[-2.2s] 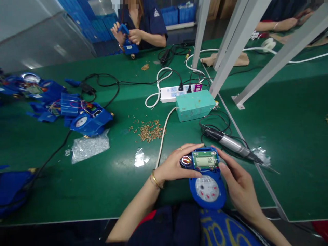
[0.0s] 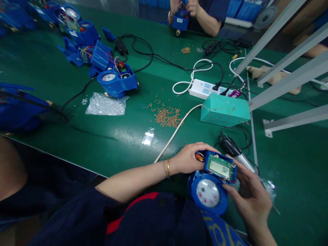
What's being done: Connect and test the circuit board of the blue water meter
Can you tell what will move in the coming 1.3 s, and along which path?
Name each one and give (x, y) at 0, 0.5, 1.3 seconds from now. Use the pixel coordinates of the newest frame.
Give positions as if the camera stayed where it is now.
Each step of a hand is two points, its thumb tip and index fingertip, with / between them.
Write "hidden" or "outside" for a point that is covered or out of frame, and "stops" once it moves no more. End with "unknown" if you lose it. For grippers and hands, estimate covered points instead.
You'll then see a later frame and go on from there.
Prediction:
left hand: (210, 167)/(220, 156) (208, 166)/(218, 151) (211, 187)/(224, 153)

